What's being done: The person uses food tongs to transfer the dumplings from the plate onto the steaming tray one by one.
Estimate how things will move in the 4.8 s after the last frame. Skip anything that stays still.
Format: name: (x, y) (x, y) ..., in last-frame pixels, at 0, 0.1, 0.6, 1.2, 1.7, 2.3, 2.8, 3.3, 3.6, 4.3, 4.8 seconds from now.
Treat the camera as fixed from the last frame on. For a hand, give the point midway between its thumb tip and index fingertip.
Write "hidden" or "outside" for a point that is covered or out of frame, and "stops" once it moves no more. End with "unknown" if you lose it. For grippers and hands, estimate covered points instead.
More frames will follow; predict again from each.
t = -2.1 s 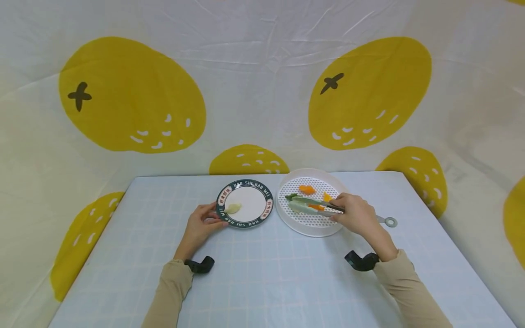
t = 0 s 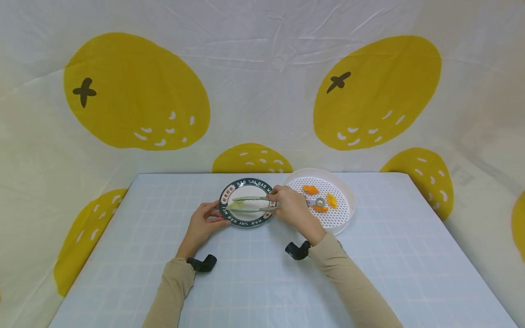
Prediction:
metal tongs with green tips: (272, 203) (273, 203) (275, 203) (310, 195) (362, 203) (373, 210) (375, 209) (375, 203) (352, 201) (290, 232) (288, 240)
pale yellow dumpling: (235, 206) (236, 206) (234, 203) (263, 191) (312, 200) (323, 212) stops
right hand: (267, 206) (267, 205) (271, 204) (307, 197) (355, 206) (366, 214) (367, 214) (365, 208) (343, 201) (282, 229) (280, 238)

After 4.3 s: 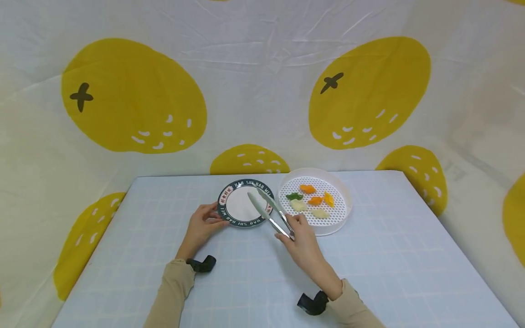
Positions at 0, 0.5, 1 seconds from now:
right hand: (280, 228) (278, 237) (277, 239)

